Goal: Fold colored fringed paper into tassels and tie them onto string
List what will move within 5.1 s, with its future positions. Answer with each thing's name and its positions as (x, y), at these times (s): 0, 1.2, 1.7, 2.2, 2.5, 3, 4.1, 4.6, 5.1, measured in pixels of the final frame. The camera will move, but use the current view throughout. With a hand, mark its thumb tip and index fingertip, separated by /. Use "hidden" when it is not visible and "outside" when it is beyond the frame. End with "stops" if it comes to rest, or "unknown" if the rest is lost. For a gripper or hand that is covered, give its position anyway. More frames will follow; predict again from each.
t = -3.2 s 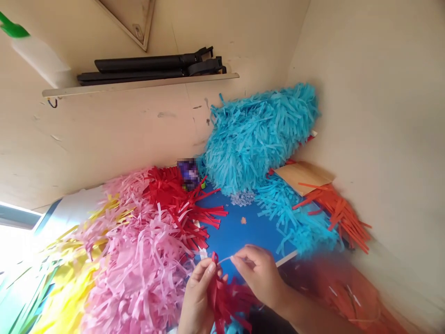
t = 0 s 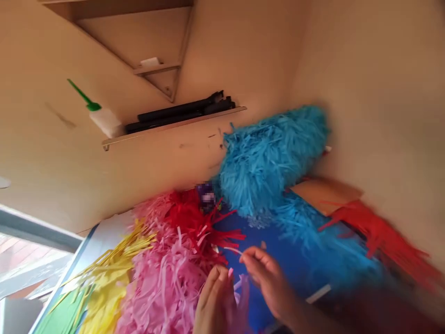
pink paper tassel: (238, 302) (252, 314) (256, 319) (249, 315) (251, 317) (257, 326) outside hidden hidden
yellow fringed paper sheet: (110, 288) (110, 288) (110, 288) (110, 288) (110, 288) (110, 288) (110, 288) (93, 324) (81, 321)
thin white string: (233, 250) (236, 275) (238, 269) (246, 268) (247, 271) (239, 274) hidden hidden hidden
left hand: (225, 275)/(225, 284) (242, 278)/(244, 275) (251, 284)/(248, 284) (239, 272)/(237, 274) (242, 274)/(241, 277) (249, 283)/(244, 285) outside/(213, 333) (128, 286)/(125, 290) (110, 294)/(107, 302)
right hand: (247, 255)/(242, 263) (249, 270)/(245, 275) (249, 273)/(246, 279) (254, 271)/(255, 293) (253, 271)/(257, 296) (250, 281)/(247, 283) unknown

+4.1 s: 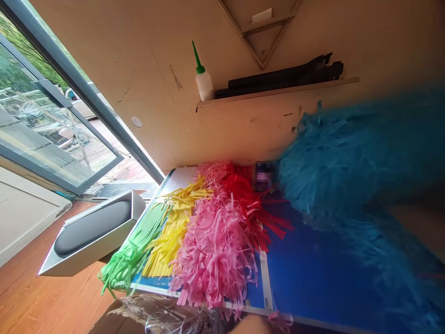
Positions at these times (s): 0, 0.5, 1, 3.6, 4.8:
left hand: (251, 284)/(254, 278) (189, 214)/(187, 215) (180, 213)/(177, 217) unknown

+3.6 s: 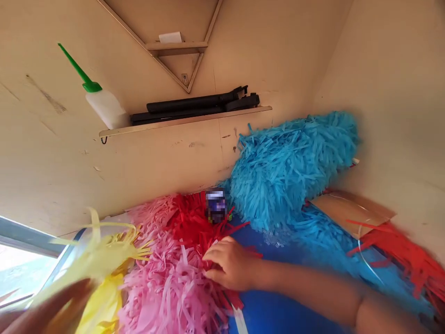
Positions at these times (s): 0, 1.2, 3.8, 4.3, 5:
yellow fringed paper sheet: hidden hidden hidden (243, 321) (277, 299)
right hand: (204, 274)/(203, 262) (219, 221)/(218, 218) (224, 216)/(225, 210) (247, 322)/(241, 332) (311, 263)/(308, 244)

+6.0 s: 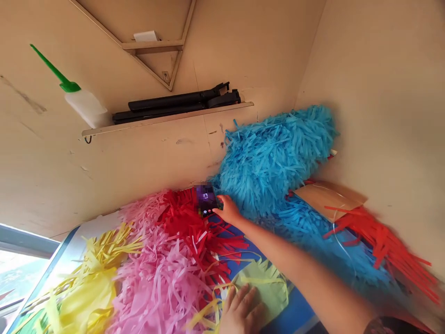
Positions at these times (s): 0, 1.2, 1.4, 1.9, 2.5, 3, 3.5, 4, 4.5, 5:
yellow fringed paper sheet: (257, 292) (253, 279) (256, 287) (256, 289) (254, 287) (255, 287) (262, 282) (257, 281) (255, 280) (252, 282)
left hand: (261, 316)/(261, 305) (253, 311)/(259, 290) (238, 298)/(249, 284) (255, 311)/(261, 304) (237, 286)/(237, 295) (238, 283)/(236, 296) (241, 292)/(250, 293) (252, 297)/(253, 295) (244, 293)/(249, 293) (238, 284)/(240, 295)
right hand: (215, 210)/(215, 199) (271, 295)/(266, 298) (275, 296)/(266, 298) (272, 302)/(266, 302) (270, 278)/(273, 282) (269, 276)/(273, 280) (276, 271)/(273, 266) (269, 280)/(272, 287) (265, 280)/(267, 282) (260, 270)/(268, 272)

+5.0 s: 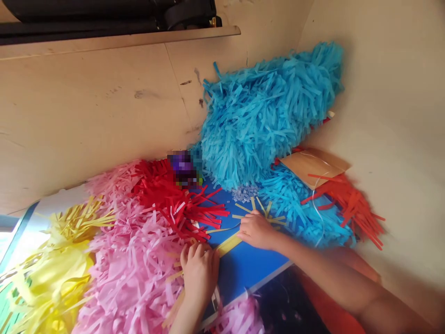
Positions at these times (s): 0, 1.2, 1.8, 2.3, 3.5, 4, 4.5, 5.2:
yellow fringed paper sheet: (228, 245) (227, 245) (230, 243) (229, 244) (232, 242) (233, 243) (238, 239) (228, 247)
left hand: (214, 249)/(216, 257) (220, 250)/(224, 253) (214, 251)/(215, 255) (214, 248)/(216, 250) (217, 253)/(222, 252) (215, 249)/(216, 253) (222, 252)/(231, 245) (225, 251)/(231, 250)
right hand: (237, 234)/(244, 236) (234, 243)/(235, 243) (241, 234)/(244, 234) (241, 231)/(243, 231) (243, 235)/(247, 235) (247, 233)/(250, 233) (247, 232)/(250, 232) (231, 245)/(234, 247)

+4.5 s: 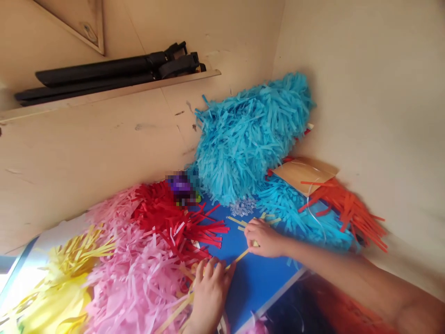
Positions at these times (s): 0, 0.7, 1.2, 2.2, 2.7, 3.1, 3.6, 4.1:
yellow fringed paper sheet: (241, 256) (230, 266) (231, 293) (220, 330) (235, 317) (233, 318) (225, 309) (230, 321)
thin white string: hidden hidden hidden (221, 229) (231, 271) (234, 283) (233, 296) (234, 288)
left hand: (226, 273)/(233, 263) (227, 270)/(233, 268) (219, 295)/(226, 291) (203, 287)/(209, 291) (230, 282)/(229, 284) (231, 287)/(230, 290) (236, 301)/(233, 304) (236, 299)/(236, 300)
right hand: (249, 247)/(252, 248) (232, 263)/(236, 265) (225, 294)/(232, 291) (221, 231)/(219, 234) (229, 274)/(231, 269) (232, 285)/(232, 283) (230, 299)/(238, 298) (232, 297)/(240, 291)

